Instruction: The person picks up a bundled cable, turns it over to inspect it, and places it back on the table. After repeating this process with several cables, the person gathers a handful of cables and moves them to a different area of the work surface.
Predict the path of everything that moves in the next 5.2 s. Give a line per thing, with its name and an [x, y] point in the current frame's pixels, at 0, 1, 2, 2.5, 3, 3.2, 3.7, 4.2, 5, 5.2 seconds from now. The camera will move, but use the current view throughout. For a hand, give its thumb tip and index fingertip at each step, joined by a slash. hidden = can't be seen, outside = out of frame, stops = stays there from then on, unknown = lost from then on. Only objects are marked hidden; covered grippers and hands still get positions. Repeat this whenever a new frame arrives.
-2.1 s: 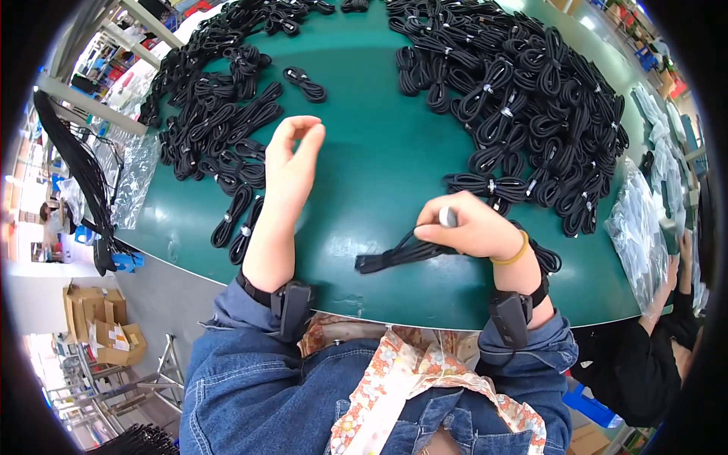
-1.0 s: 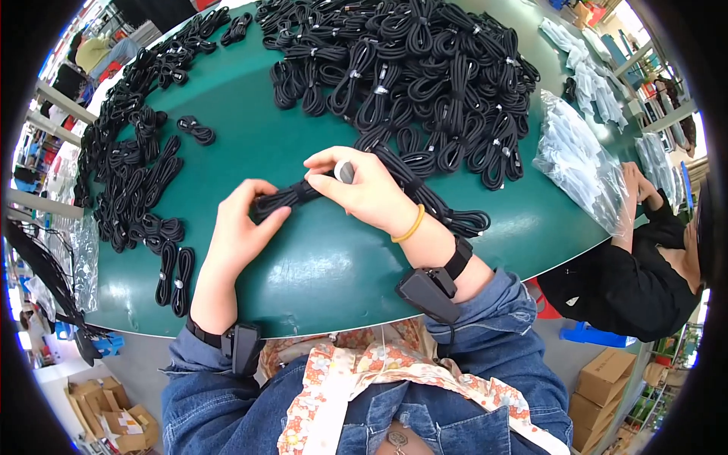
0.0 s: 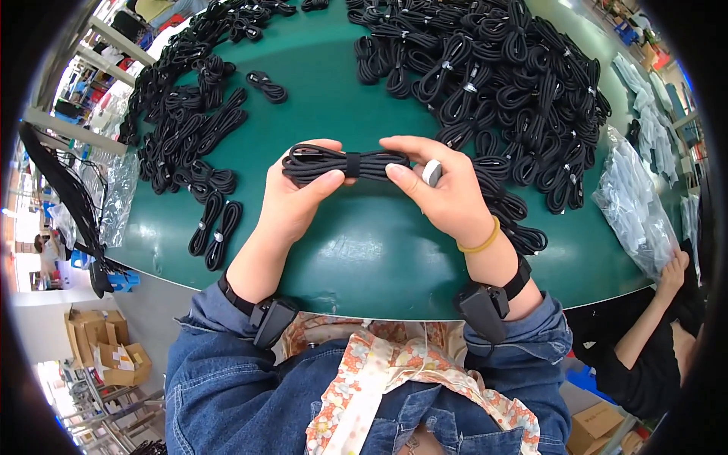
bundled black cable: [348, 164] [380, 105] [320, 147] [337, 151] [349, 158] [356, 163] [366, 169] [367, 147] [375, 157] [360, 239]
left hand: [338, 176]/[335, 145] [254, 151]/[253, 127] [274, 151]/[274, 119] [295, 158]/[297, 130] [319, 167]/[309, 143] [333, 177]/[317, 156] [351, 187]/[328, 160] [349, 169]/[335, 126] [300, 133]/[309, 101] [250, 115]/[242, 102]
right hand: [390, 170]/[385, 144] [426, 137]/[416, 122] [384, 136]/[382, 117] [369, 175]/[368, 136] [395, 173]/[389, 141] [409, 160]/[397, 144] [421, 141]/[406, 157] [425, 137]/[402, 133] [417, 150]/[404, 153] [382, 202]/[378, 208]

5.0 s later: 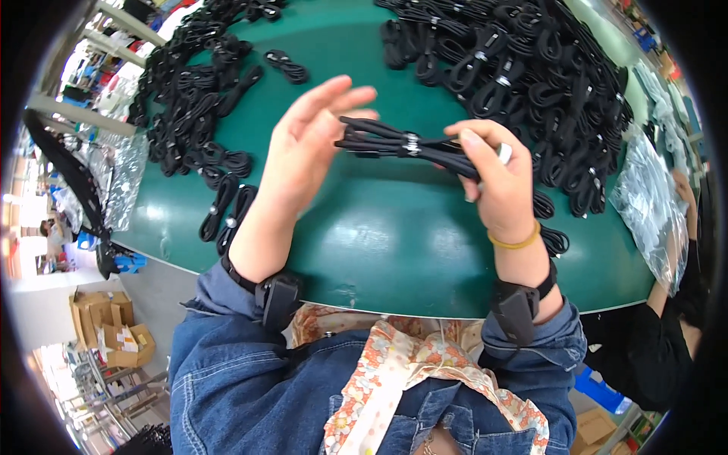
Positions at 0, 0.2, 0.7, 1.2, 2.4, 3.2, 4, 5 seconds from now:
bundled black cable: [411, 144] [388, 231] hidden hidden hidden hidden hidden hidden
bundled black cable: [240, 90] [240, 90] [242, 88] [294, 80] [380, 148] hidden [495, 120] [495, 120]
bundled black cable: [287, 66] [287, 66] [287, 66] [287, 66] [287, 66] [287, 66] [294, 81] [379, 138]
left hand: [330, 113]/[340, 80] [270, 93]/[261, 79] [257, 106]/[227, 92] [287, 112]/[275, 90] [328, 162]/[329, 135] [268, 71]/[274, 59] [280, 76]/[273, 51] [360, 146]/[338, 117]
right hand: [457, 141]/[441, 142] [414, 193]/[409, 199] [481, 139]/[458, 91] [447, 131]/[432, 112] [432, 134]/[420, 152] [498, 99]/[467, 91] [425, 129]/[407, 130] [433, 148]/[430, 124]

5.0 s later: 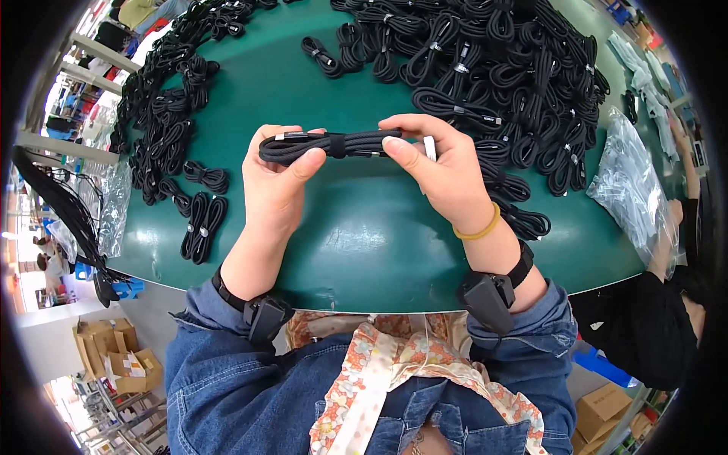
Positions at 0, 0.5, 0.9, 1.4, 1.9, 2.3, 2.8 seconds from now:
bundled black cable: [332, 144] [347, 152] [347, 158] [480, 8] hidden hidden hidden
bunch of bundled black cables: [500, 182] [500, 182] [500, 182] [500, 182] [500, 182] [485, 155] [501, 49]
left hand: [316, 154]/[294, 129] [332, 165]/[312, 127] [263, 129]/[281, 119] [255, 126]/[266, 121] [325, 137]/[311, 108] [457, 174]/[482, 112] [515, 74]/[510, 41]
right hand: [388, 146]/[384, 123] [408, 134]/[400, 138] [406, 137]/[396, 148] [507, 60]/[480, 57] [572, 194]/[576, 175] [531, 204]/[547, 175] [523, 42]/[527, 17]

